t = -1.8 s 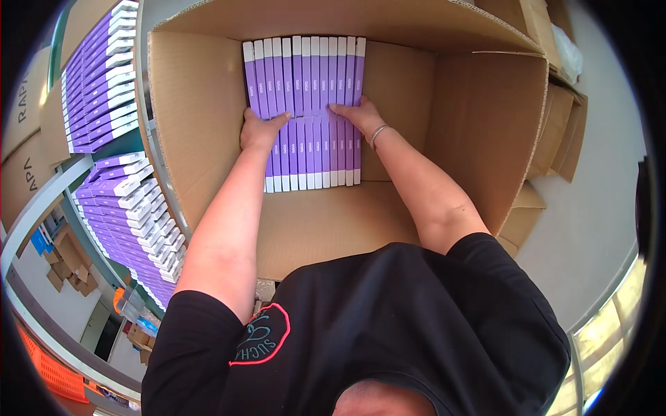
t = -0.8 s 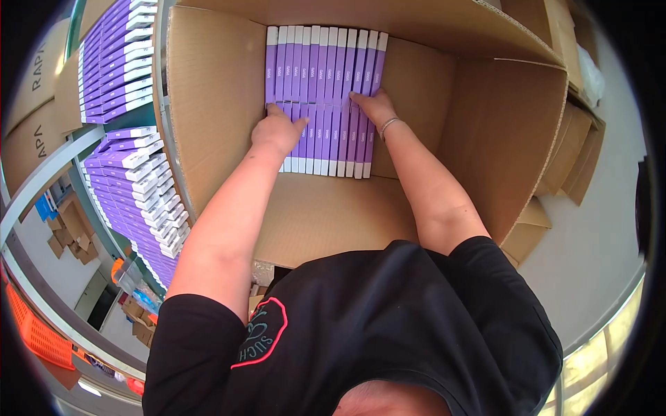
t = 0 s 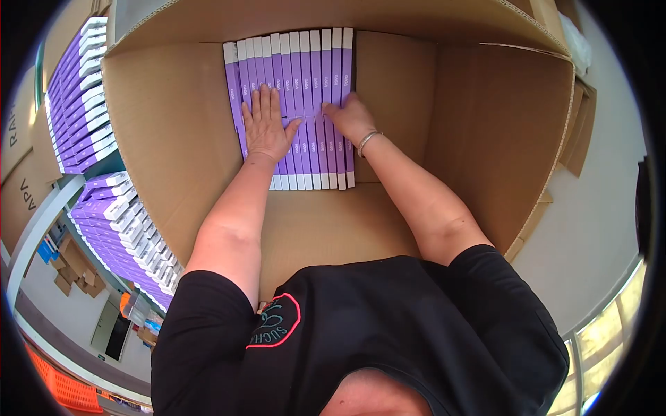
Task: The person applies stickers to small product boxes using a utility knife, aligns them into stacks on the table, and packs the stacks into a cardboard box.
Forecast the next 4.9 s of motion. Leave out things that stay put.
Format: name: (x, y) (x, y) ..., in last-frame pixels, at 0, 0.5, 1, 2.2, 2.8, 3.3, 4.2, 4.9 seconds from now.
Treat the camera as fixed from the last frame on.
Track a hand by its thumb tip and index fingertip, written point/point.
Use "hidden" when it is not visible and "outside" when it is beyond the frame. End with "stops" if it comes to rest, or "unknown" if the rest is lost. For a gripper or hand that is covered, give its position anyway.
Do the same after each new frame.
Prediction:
stack of purple and white boxes: (298, 112) (294, 115) (298, 116) (299, 112) (299, 113) (300, 110) (302, 113) (278, 118)
left hand: (296, 118)/(273, 91) (280, 110)/(248, 85) (285, 132)/(255, 105) (347, 93)/(353, 76) (356, 89)/(355, 78) (354, 89)/(349, 80) (357, 90)/(355, 79) (338, 134)/(336, 128)
right hand: (329, 107)/(345, 106) (331, 106)/(344, 105) (331, 106)/(342, 105) (337, 112)/(351, 105) (342, 116)/(350, 101) (337, 117)/(351, 105) (352, 122)/(356, 109) (374, 121)/(383, 113)

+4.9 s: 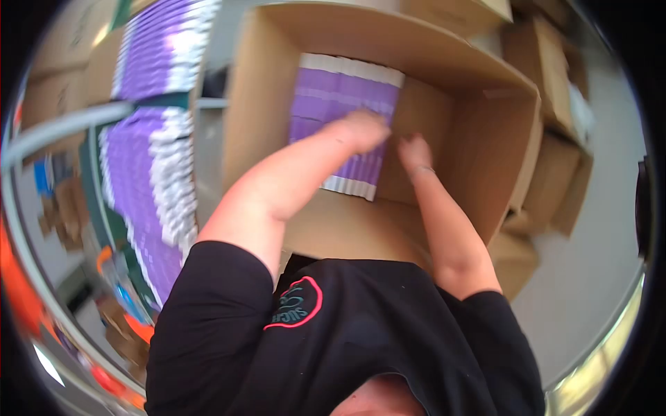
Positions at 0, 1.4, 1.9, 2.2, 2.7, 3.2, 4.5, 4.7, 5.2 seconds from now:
left hand: (374, 140)/(372, 136) (221, 359)/(216, 356) (185, 325)/(179, 320) (161, 256)/(154, 243) (165, 249)/(158, 234) (146, 224)/(140, 209) (138, 174)/(138, 156) stops
right hand: (401, 140)/(408, 139) (235, 326)/(234, 321) (207, 294)/(209, 287) (172, 261)/(174, 252) (166, 226)/(156, 215) (169, 224)/(156, 216) (162, 191)/(151, 174) (158, 187)/(152, 172) (124, 107)/(130, 102)

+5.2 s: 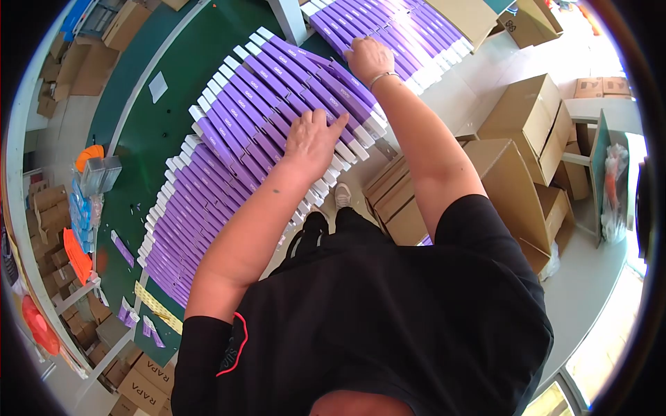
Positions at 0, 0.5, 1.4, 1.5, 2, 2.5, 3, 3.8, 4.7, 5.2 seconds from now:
slim purple and white box: (170, 294) (170, 294) (170, 294) (170, 294) (170, 294) (170, 294) (169, 295) (169, 292) (194, 223) (224, 177)
left hand: (333, 132)/(342, 117) (330, 135)/(342, 118) (330, 137)/(339, 118) (329, 136)/(338, 118) (220, 213)/(215, 198) (175, 298)/(172, 298) (168, 294)/(168, 289) (168, 278)/(164, 275) (184, 214)/(181, 214) (217, 169)/(213, 176)
right hand: (353, 52)/(358, 55) (348, 52)/(353, 54) (331, 67)/(337, 63) (331, 66)/(336, 62) (328, 65)/(332, 59) (363, 67)/(367, 67) (379, 117)/(382, 118) (378, 153)/(381, 149) (354, 100)/(355, 97) (354, 91)/(353, 87)

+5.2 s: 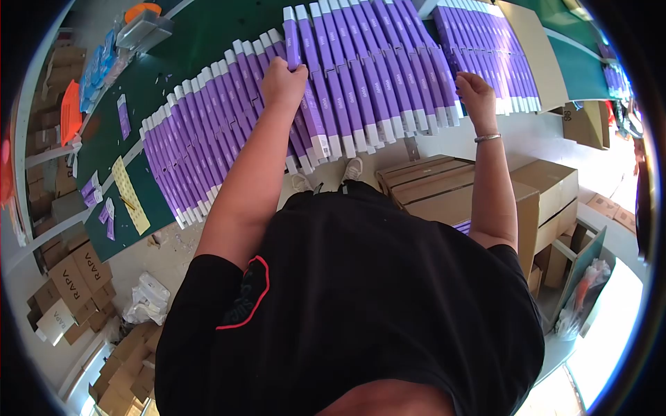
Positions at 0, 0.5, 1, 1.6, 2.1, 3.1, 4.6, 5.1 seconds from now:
left hand: (299, 68)/(288, 73) (307, 71)/(297, 75) (307, 79)/(295, 75) (307, 81)/(295, 76) (308, 81)/(298, 76) (312, 81)/(298, 76) (338, 77)/(319, 79) (346, 82)/(327, 79)
right hand: (458, 79)/(456, 76) (450, 82)/(452, 75) (436, 87)/(428, 66) (419, 88)/(410, 77) (397, 99)/(408, 77) (354, 121)/(362, 95) (389, 42)/(410, 47) (393, 43)/(412, 50)

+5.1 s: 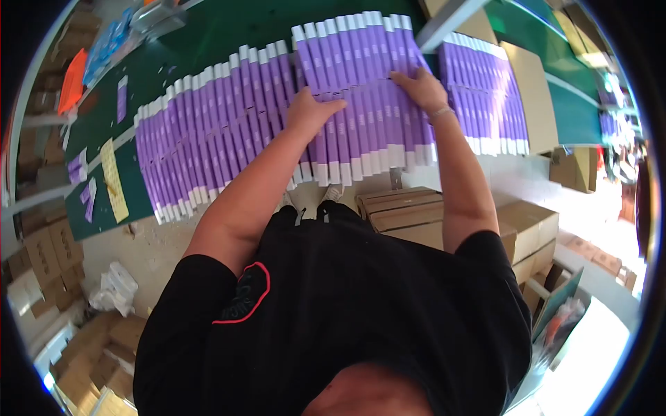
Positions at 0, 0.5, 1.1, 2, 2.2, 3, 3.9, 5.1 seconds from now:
stack of purple and white boxes: (363, 87) (263, 70) (65, 211) (101, 186) (102, 189) (100, 193) (102, 190) (99, 177)
left hand: (341, 106)/(323, 100) (239, 120)/(213, 103) (74, 228)/(62, 234) (108, 213)/(98, 218) (110, 213)/(101, 218) (107, 215)/(100, 219) (108, 211)/(101, 214) (90, 189)/(94, 186)
right hand: (394, 74)/(410, 83) (319, 35)/(360, 42) (62, 189)/(62, 163) (107, 178)/(105, 150) (105, 181)/(102, 154) (107, 185)/(106, 162) (110, 181)/(109, 160) (102, 173)/(120, 159)

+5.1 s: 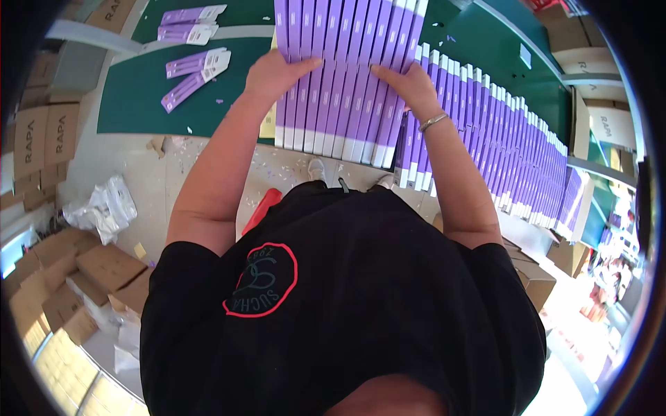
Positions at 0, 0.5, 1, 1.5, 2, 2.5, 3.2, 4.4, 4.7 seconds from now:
stack of purple and white boxes: (344, 64) (341, 83) (342, 82) (344, 85) (345, 85) (347, 74) (545, 252) (508, 334) (501, 325)
left hand: (321, 66)/(291, 64) (314, 73)/(295, 82) (317, 75)/(295, 55) (320, 76)/(302, 53) (323, 79)/(308, 63) (319, 72)/(305, 37) (539, 214)/(581, 171) (512, 325)/(525, 313) (504, 317)/(510, 302)
right hand: (374, 70)/(399, 77) (364, 85)/(388, 93) (364, 86)/(398, 77) (360, 87)/(393, 76) (362, 87)/(390, 88) (370, 80)/(406, 72) (537, 275)/(573, 275) (505, 344)/(502, 354) (500, 336)/(500, 345)

